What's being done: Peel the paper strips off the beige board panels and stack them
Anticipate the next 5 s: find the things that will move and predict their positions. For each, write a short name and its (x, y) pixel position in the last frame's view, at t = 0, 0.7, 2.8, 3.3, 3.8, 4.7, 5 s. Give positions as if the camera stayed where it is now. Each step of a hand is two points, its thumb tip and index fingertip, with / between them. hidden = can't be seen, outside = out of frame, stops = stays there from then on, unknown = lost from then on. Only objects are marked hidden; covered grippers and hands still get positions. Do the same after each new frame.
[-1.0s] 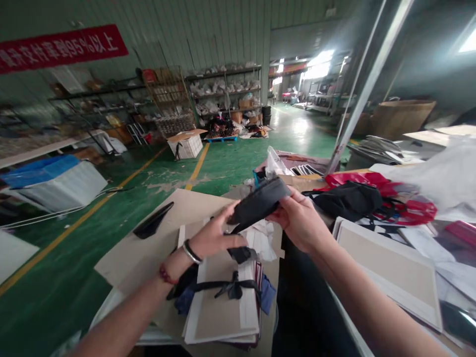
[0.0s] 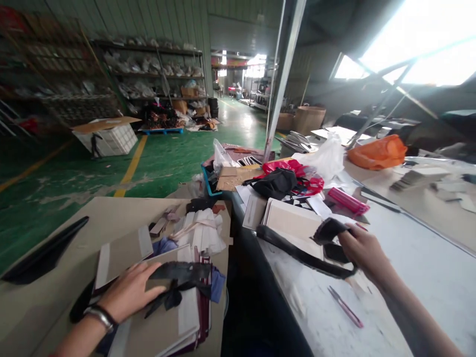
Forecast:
black fabric strip: (301, 257) (262, 344) hidden hidden (314, 250) outside outside
black fabric strip: (308, 205) (308, 205) (312, 194) (341, 197) (408, 171) outside hidden
left hand: (162, 281)/(165, 265) (239, 311)/(243, 313) unknown
right hand: (337, 231)/(340, 237) outside (305, 199)/(308, 202) (333, 177)/(331, 178) (358, 181)/(361, 195) outside outside

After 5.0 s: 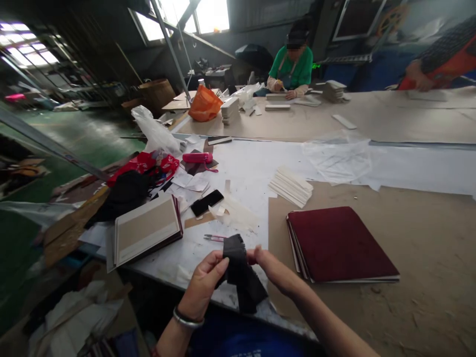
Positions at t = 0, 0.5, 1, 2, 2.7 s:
black fabric strip: (233, 254) (245, 283) (240, 290) (247, 277) (265, 310)
black fabric strip: (251, 286) (279, 247) (260, 262) (258, 265) (284, 302)
left hand: (231, 260)/(233, 261) (240, 268)/(233, 252) (240, 279)/(240, 268) (259, 263)/(253, 269) (275, 295)/(273, 304)
right hand: (252, 249)/(245, 272) (275, 239)/(274, 254) (249, 264)/(254, 269) (262, 273)/(256, 274) (264, 273)/(279, 300)

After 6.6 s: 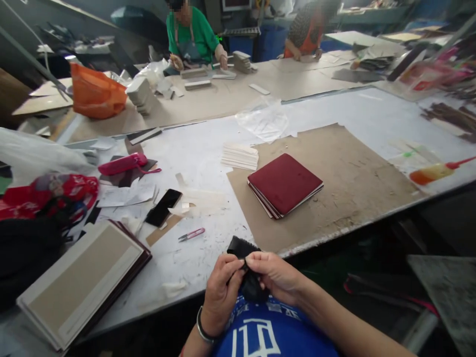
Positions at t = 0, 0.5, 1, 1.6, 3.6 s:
black fabric strip: (240, 253) (217, 279) (202, 278) (208, 267) (177, 234)
black fabric strip: (253, 284) (239, 273) (227, 264) (239, 255) (239, 227)
stack of beige and maroon panels: (82, 282) (82, 282) (82, 282) (82, 282) (90, 272)
left hand: (239, 271)/(246, 266) (215, 266)/(220, 268) (203, 263)/(209, 268) (206, 254)/(209, 264) (96, 298)/(78, 301)

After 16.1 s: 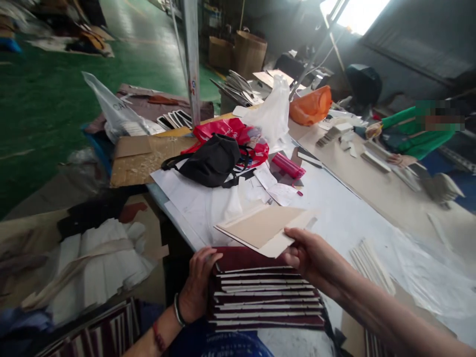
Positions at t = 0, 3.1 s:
stack of beige and maroon panels: (264, 290) (362, 320)
single beige board panel: (264, 227) outside
right hand: (281, 232)/(276, 228) outside/(366, 319)

